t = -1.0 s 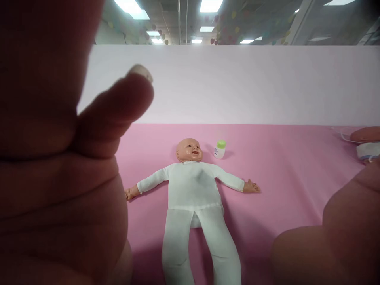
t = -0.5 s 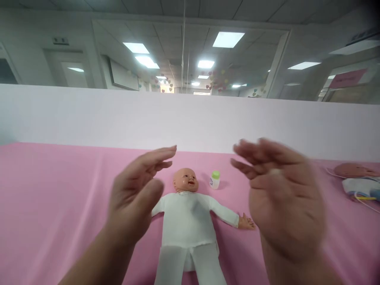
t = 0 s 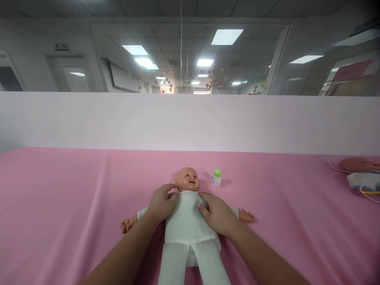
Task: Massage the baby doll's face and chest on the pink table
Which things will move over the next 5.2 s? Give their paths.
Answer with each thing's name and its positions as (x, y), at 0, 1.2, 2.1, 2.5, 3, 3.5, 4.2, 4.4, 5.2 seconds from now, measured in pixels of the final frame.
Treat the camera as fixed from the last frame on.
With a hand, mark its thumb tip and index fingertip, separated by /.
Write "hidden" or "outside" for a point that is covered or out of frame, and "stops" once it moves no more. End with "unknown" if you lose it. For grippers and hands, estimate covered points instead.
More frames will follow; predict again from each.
baby doll in white clothes: (189, 225) (189, 223) (189, 233) (191, 234) (191, 236) stops
left hand: (175, 191)/(177, 185) (178, 193)/(181, 194) (179, 192)/(173, 204) (183, 173)/(183, 172) (188, 175)/(185, 172) (189, 173)/(185, 172) (191, 178)/(185, 173) (190, 175)/(186, 173) (191, 179)/(186, 173)
right hand: (200, 203)/(196, 194) (201, 204)/(197, 197) (203, 201)/(203, 203) (203, 175)/(200, 180) (194, 174)/(194, 171) (196, 172)/(195, 171) (192, 178)/(195, 171) stops

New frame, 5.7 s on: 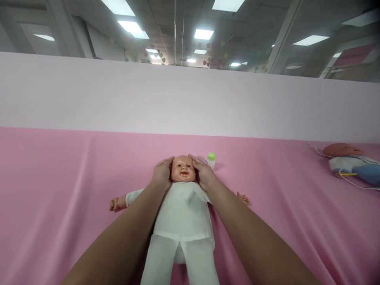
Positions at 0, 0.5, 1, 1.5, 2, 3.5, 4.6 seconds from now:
left hand: (175, 159)/(174, 158) (174, 163)/(173, 157) (182, 161)/(177, 155) (179, 159)/(178, 155) (183, 161)/(179, 155) (176, 162)/(176, 154) (178, 162)/(177, 155)

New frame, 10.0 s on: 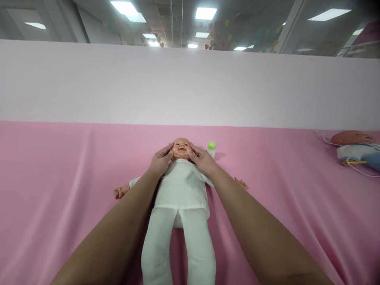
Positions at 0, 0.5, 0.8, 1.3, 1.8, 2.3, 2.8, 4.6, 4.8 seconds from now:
left hand: (176, 150)/(174, 144) (182, 157)/(174, 143) (180, 156)/(173, 142) (176, 152)/(173, 143) (180, 156)/(173, 143) (175, 150)/(174, 144) (182, 157)/(172, 144) (208, 133)/(209, 141) (196, 134)/(204, 143)
right hand: (187, 151)/(188, 142) (180, 157)/(189, 143) (183, 156)/(189, 142) (186, 150)/(189, 142) (182, 157)/(188, 143) (189, 150)/(189, 143) (182, 158)/(189, 144) (214, 152)/(206, 142) (213, 151)/(205, 144)

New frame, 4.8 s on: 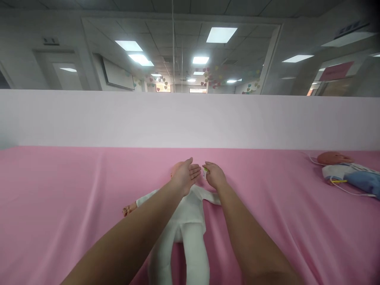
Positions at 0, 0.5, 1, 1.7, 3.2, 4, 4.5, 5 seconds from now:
left hand: (192, 159)/(199, 166) (139, 201)/(156, 197) (129, 243)/(155, 224) (125, 245)/(155, 224) (125, 244)/(160, 225) (169, 236)/(175, 218) (182, 241)/(190, 213) (174, 193)/(178, 186)
right hand: (210, 172)/(203, 166) (174, 197)/(169, 179) outside/(120, 281) outside/(124, 281) outside/(143, 255) (185, 220)/(184, 192) (194, 212)/(192, 190) (195, 217)/(193, 196)

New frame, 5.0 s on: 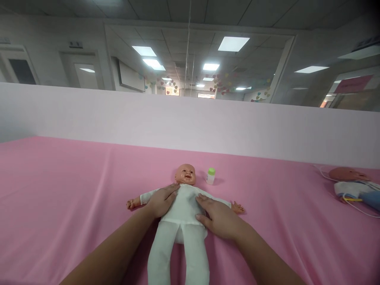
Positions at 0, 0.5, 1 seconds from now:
right hand: (197, 219)/(195, 198) (183, 252)/(179, 210) (192, 205)/(192, 189)

